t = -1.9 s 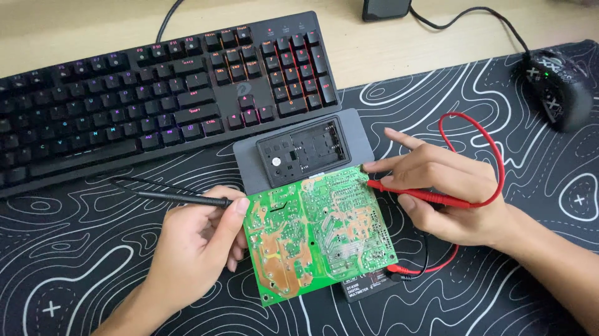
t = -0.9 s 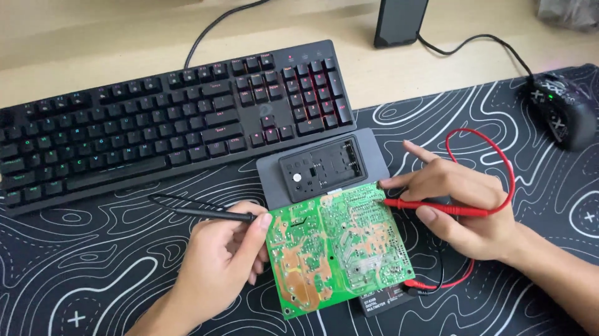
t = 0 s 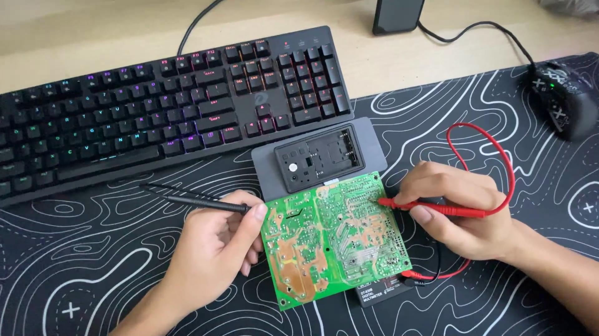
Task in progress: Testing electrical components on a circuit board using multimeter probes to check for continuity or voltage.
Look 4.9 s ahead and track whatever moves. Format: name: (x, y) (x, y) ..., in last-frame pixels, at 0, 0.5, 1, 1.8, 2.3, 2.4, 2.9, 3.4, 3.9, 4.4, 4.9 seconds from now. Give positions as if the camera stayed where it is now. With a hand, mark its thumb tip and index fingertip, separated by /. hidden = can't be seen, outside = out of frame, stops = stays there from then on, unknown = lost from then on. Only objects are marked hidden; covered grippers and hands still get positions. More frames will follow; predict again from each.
red multimeter probe: (431, 208) (437, 204) (448, 193) (442, 186) (432, 184) (435, 186) (450, 193) (455, 199) (454, 201) (452, 207) (452, 216)
right hand: (415, 208)/(401, 202) (420, 203)/(405, 200) (432, 189)/(413, 189) (427, 179)/(411, 180) (417, 181)/(403, 178) (421, 183)/(404, 179) (434, 186)/(416, 194) (435, 192)/(420, 204) (435, 193)/(418, 207) (433, 202)/(417, 214) (432, 211)/(420, 225)

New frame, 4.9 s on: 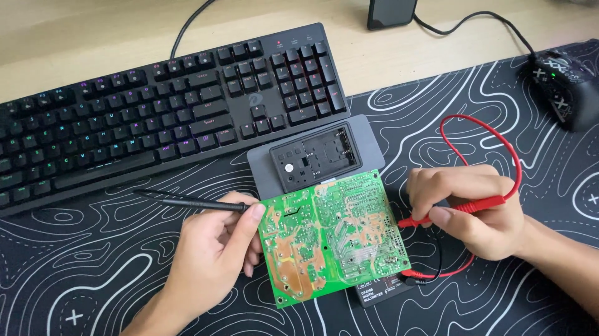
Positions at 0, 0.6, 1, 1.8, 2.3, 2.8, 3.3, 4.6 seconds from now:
red multimeter probe: (451, 212) (449, 213) (455, 212) (459, 220) (458, 222) (459, 226) (460, 227) (459, 236)
right hand: (431, 207)/(419, 222) (429, 209)/(414, 223) (432, 207)/(417, 221) (436, 218)/(426, 234) (436, 219)/(427, 236) (436, 224)/(429, 242) (436, 226)/(430, 244) (432, 235)/(429, 251)

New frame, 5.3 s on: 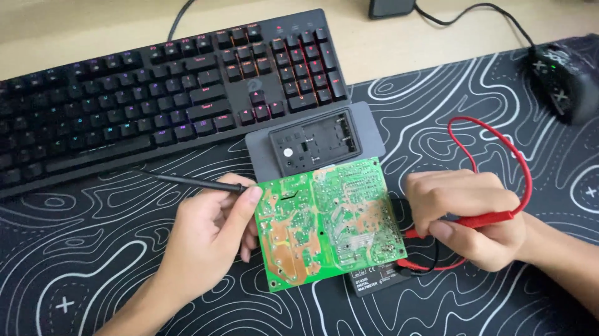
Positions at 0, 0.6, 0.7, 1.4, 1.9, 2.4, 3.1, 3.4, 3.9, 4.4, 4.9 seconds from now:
red multimeter probe: (459, 225) (463, 227) (464, 227) (461, 232) (463, 225) (460, 220) (460, 218) (457, 219) (454, 210) (456, 206) (462, 209)
black multimeter probe: (201, 183) (190, 187) (188, 186) (188, 187) (190, 187) (191, 188) (192, 187) (195, 187) (199, 190) (197, 198) (188, 199)
left hand: (256, 194)/(265, 207) (252, 197)/(256, 208) (251, 195)/(255, 205) (252, 197)/(257, 205) (251, 196)/(258, 207) (253, 196)/(258, 209) (253, 196)/(259, 210) (255, 198)/(261, 209) (256, 199)/(262, 209) (255, 204)/(262, 215) (251, 205)/(258, 217)
right hand: (432, 222)/(427, 239) (434, 223)/(426, 241) (435, 221)/(428, 241) (433, 226)/(428, 246) (435, 219)/(426, 237) (433, 215)/(422, 231) (434, 212)/(419, 226) (431, 212)/(418, 227) (431, 205)/(419, 224) (431, 201)/(424, 221) (434, 202)/(428, 224)

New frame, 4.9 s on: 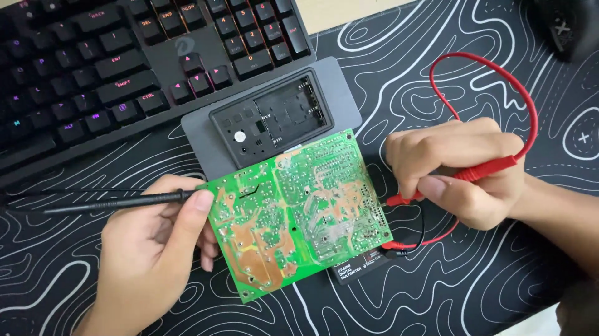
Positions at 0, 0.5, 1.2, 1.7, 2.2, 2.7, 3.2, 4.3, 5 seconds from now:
red multimeter probe: (451, 180) (457, 201) (457, 206) (458, 214) (457, 215) (451, 205) (447, 197) (443, 200) (401, 191)
black multimeter probe: (120, 203) (122, 202) (120, 201) (122, 199) (123, 198) (126, 196) (128, 194) (129, 192) (139, 186)
right hand: (418, 176)/(411, 199) (427, 193)/(416, 212) (424, 198)/(415, 219) (426, 210)/(417, 228) (422, 209)/(416, 229) (423, 202)/(407, 220) (418, 193)/(407, 208) (419, 196)/(401, 210) (379, 197)/(363, 188)

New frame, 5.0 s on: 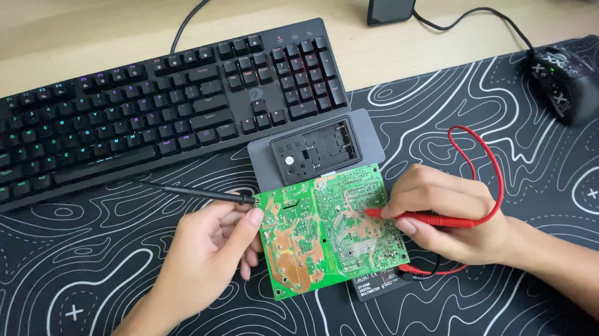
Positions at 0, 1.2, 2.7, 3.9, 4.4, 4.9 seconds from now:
red multimeter probe: (419, 218) (411, 203) (395, 190) (353, 226) (365, 201) (375, 185)
left hand: (260, 218)/(267, 228) (259, 225)/(263, 245) (260, 228)/(260, 247) stops
right hand: (401, 222)/(387, 214) (400, 219)/(386, 203) (372, 203)/(369, 194) (335, 227)/(337, 220) (345, 225)/(342, 213) (372, 196)/(366, 174)

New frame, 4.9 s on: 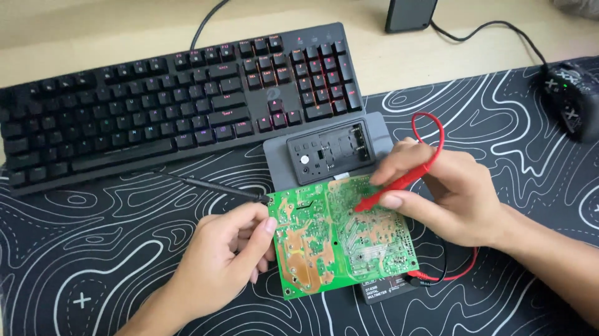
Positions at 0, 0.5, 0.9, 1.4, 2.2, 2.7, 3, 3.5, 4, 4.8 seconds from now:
red multimeter probe: (389, 189) (398, 169) (402, 158) (403, 152) (415, 178) (411, 208) (412, 209) (417, 210) (423, 208) (434, 207)
right hand: (386, 200)/(380, 178) (398, 165)/(396, 163) (401, 152)/(399, 154) (404, 147)/(399, 147) (415, 185)/(413, 173) (393, 206)/(389, 204) (398, 203)/(389, 203) (398, 205)/(396, 206) (403, 198)/(404, 205) (418, 191)/(415, 204)

